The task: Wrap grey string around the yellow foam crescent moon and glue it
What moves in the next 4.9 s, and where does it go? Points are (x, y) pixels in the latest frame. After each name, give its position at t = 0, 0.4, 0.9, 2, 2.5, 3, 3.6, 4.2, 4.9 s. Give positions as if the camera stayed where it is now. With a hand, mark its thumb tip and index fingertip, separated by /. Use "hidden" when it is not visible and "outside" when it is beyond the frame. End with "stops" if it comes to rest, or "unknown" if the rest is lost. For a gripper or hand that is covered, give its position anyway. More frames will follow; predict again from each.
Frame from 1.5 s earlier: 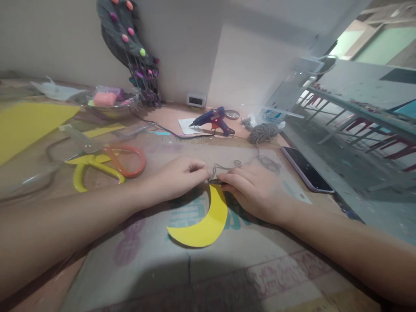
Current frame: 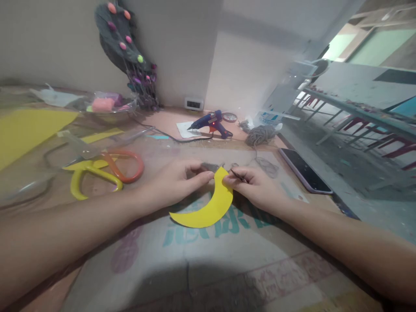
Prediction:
yellow foam crescent moon: (216, 210) (216, 210) (218, 213) (210, 234) (208, 233) (207, 232) (209, 232) (209, 230) (211, 233)
small dark thread snips: (240, 177) (240, 176) (240, 177) (223, 184) (221, 186) (221, 186) (227, 185) stops
right hand: (222, 179)/(228, 190) (222, 179)/(229, 191) (222, 179)/(228, 191) (222, 190)/(219, 180) (221, 189)/(218, 181) (222, 188)/(219, 183) (224, 188)/(224, 182) stops

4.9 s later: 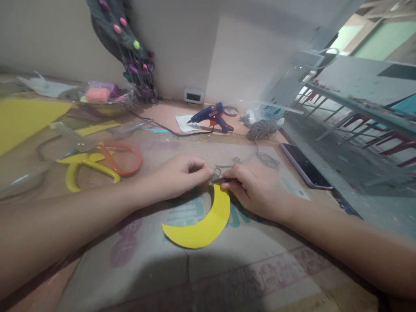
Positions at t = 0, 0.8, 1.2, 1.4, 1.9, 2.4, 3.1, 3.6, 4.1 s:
yellow foam crescent moon: (212, 227) (210, 226) (210, 226) (210, 226) (208, 228) (209, 227) (209, 228) (212, 225) (217, 211)
small dark thread snips: (227, 180) (227, 180) (227, 180) (226, 181) (225, 181) (226, 181) (222, 183) (231, 177) (239, 175)
left hand: (214, 172)/(204, 187) (213, 172)/(204, 187) (213, 171)/(204, 186) (215, 171)/(204, 186) (214, 172)/(205, 187) (215, 172)/(204, 187) (214, 173)/(205, 188) (216, 171)/(204, 186) (214, 161)/(206, 177)

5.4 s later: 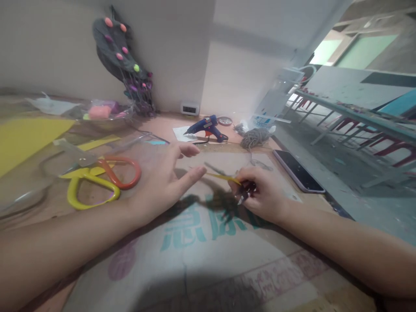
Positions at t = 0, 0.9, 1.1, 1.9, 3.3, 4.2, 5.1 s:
yellow foam crescent moon: (225, 178) (231, 177) (221, 184) (222, 193) (222, 199) (224, 202) (218, 198)
small dark thread snips: (246, 193) (236, 200) (231, 193) (227, 175) (220, 183) (221, 180) (229, 196)
left hand: (203, 167)/(198, 156) (209, 172)/(204, 183) (210, 175)/(207, 184) (209, 175)/(201, 188) (209, 176)/(207, 187) (210, 175)/(205, 187) (211, 179)/(205, 187)
right hand: (231, 185)/(235, 189) (224, 196)/(220, 182) (224, 184)/(219, 180) (225, 180)/(219, 171) (222, 186)/(212, 180) (222, 185)/(214, 179) (219, 188)/(222, 191)

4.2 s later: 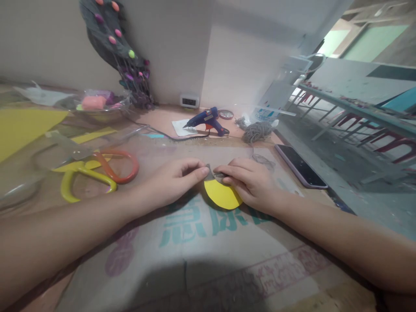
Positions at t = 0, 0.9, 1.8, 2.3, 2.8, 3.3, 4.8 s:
small dark thread snips: (222, 175) (230, 191) (231, 191) (232, 190) (232, 190) (231, 193) (227, 190)
left hand: (211, 170)/(206, 182) (212, 173)/(206, 182) (211, 171)/(204, 184) (211, 171)/(203, 185) (211, 169)/(203, 185) (210, 170)/(201, 186) (215, 183)/(208, 187)
right hand: (224, 179)/(215, 173) (219, 183)/(223, 185) (222, 184)/(224, 187) (221, 184)/(224, 188) (222, 183)/(224, 188) (222, 186)/(223, 190) (228, 187)/(224, 186)

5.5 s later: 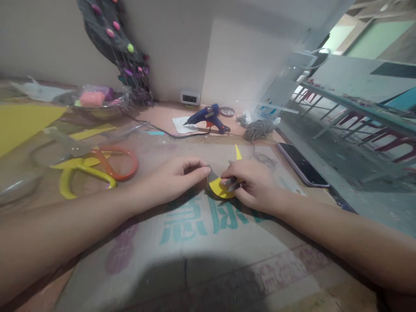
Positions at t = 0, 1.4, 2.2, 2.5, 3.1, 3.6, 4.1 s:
yellow foam crescent moon: (222, 189) (221, 189) (221, 190) (221, 191) (229, 193) (227, 192) (225, 193)
small dark thread snips: (232, 184) (232, 186) (232, 186) (231, 187) (235, 174) (232, 177) (225, 177)
right hand: (234, 182)/(225, 183) (231, 182)/(225, 184) (231, 183)/(224, 184) (228, 184)/(224, 185) (238, 171)/(232, 173) (235, 182)/(220, 173) (226, 181)/(218, 170)

